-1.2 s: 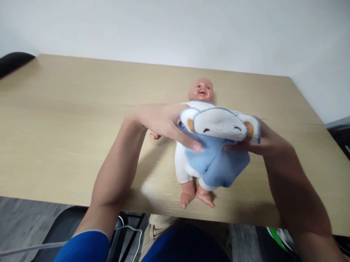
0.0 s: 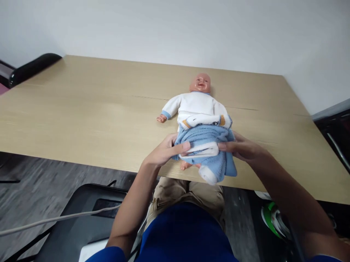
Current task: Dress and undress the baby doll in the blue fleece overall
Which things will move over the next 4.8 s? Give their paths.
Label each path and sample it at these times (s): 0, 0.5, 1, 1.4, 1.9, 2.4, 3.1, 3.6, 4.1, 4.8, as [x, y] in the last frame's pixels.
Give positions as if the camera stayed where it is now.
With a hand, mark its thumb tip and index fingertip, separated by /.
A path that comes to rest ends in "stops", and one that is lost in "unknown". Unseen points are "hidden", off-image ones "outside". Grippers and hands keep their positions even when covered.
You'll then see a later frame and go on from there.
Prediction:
blue fleece overall: [206, 146] [200, 150] [197, 143] [201, 141] [192, 160] [191, 156] [196, 144] [199, 143] [199, 145] [201, 144]
left hand: [197, 150]/[185, 154] [188, 152]/[188, 143] [186, 136]/[183, 134] [187, 139]/[185, 133] [182, 159]/[177, 154] [180, 153]/[180, 143] [177, 143]/[178, 131] [205, 130]/[202, 116] [206, 142]/[207, 138] [202, 143]/[201, 142]
right hand: [213, 149]/[202, 144] [198, 153]/[204, 152] [198, 138]/[202, 135] [201, 136]/[211, 137] [195, 157]/[197, 154] [193, 158]/[191, 141] [206, 137]/[203, 132] [210, 135]/[201, 127] [210, 147]/[208, 143] [214, 148]/[207, 144]

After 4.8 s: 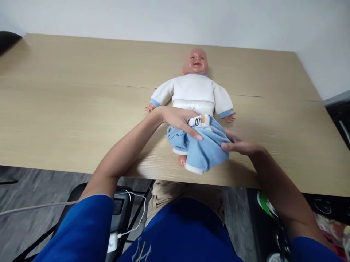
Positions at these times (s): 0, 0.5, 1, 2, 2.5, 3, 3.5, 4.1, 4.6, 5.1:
blue fleece overall: [200, 143] [204, 143] [206, 138] [203, 153] [202, 155] [203, 145] [200, 140] [199, 138] [194, 133] [193, 133]
left hand: [200, 145]/[200, 141] [192, 157]/[197, 149] [198, 150]/[211, 133] [194, 149]/[203, 134] [197, 151]/[208, 133] [202, 154]/[215, 133] [201, 144]/[203, 138] [184, 146]/[183, 130] [181, 124]/[175, 121] [178, 118]/[173, 121]
right hand: [215, 149]/[206, 142] [218, 139]/[212, 142] [231, 157]/[215, 151] [208, 163]/[207, 161] [206, 161]/[206, 153] [213, 153]/[218, 148] [212, 151]/[216, 144] [222, 134]/[225, 132] [210, 120]/[212, 124] [212, 122]/[216, 126]

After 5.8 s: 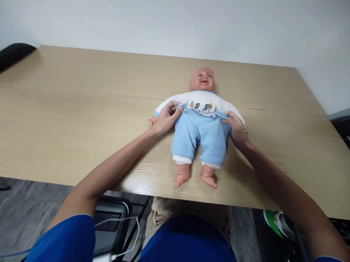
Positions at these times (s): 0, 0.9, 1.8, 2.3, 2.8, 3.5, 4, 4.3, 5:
blue fleece overall: [201, 131] [200, 135] [206, 124] [206, 131] [202, 134] [202, 131] [201, 129] [203, 130] [204, 130]
left hand: [186, 107]/[182, 109] [177, 131]/[177, 123] [180, 120]/[180, 117] [181, 114]/[177, 115] [182, 110]/[179, 113] [183, 110]/[178, 112] [180, 108]/[179, 114] [181, 107]/[182, 111] [175, 103]/[175, 106]
right hand: [218, 118]/[222, 120] [221, 139]/[221, 129] [227, 123]/[233, 135] unknown

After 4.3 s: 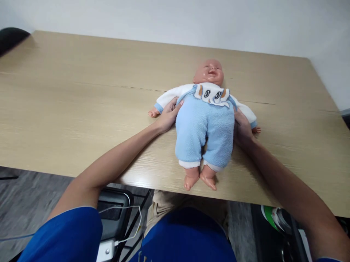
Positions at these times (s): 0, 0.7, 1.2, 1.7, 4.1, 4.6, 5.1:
left hand: [184, 99]/[185, 104] [178, 95]/[177, 98] [178, 96]/[177, 98] [174, 99]/[175, 101] [196, 85]/[193, 87] [213, 87]/[213, 86] [240, 99]/[239, 101]
right hand: [227, 106]/[227, 110] [232, 82]/[233, 94] [180, 88]/[178, 87] [174, 88]/[169, 80] [197, 88]/[211, 96] [235, 119]/[240, 110] [253, 112]/[267, 110]

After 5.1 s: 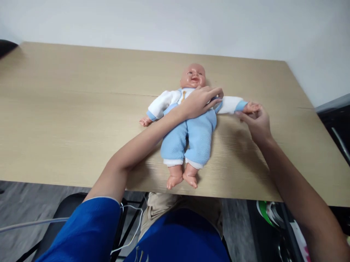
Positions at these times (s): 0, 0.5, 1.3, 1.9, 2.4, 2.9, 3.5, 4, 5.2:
left hand: [220, 101]/[221, 102] [220, 93]/[218, 98] [212, 93]/[207, 96] [202, 92]/[206, 88] [204, 95]/[207, 92] [207, 95]/[208, 92] [191, 105]/[188, 105] [173, 109]/[167, 114] [209, 102]/[205, 97]
right hand: [233, 112]/[247, 110] [208, 107]/[216, 100] [216, 94]/[219, 105] unknown

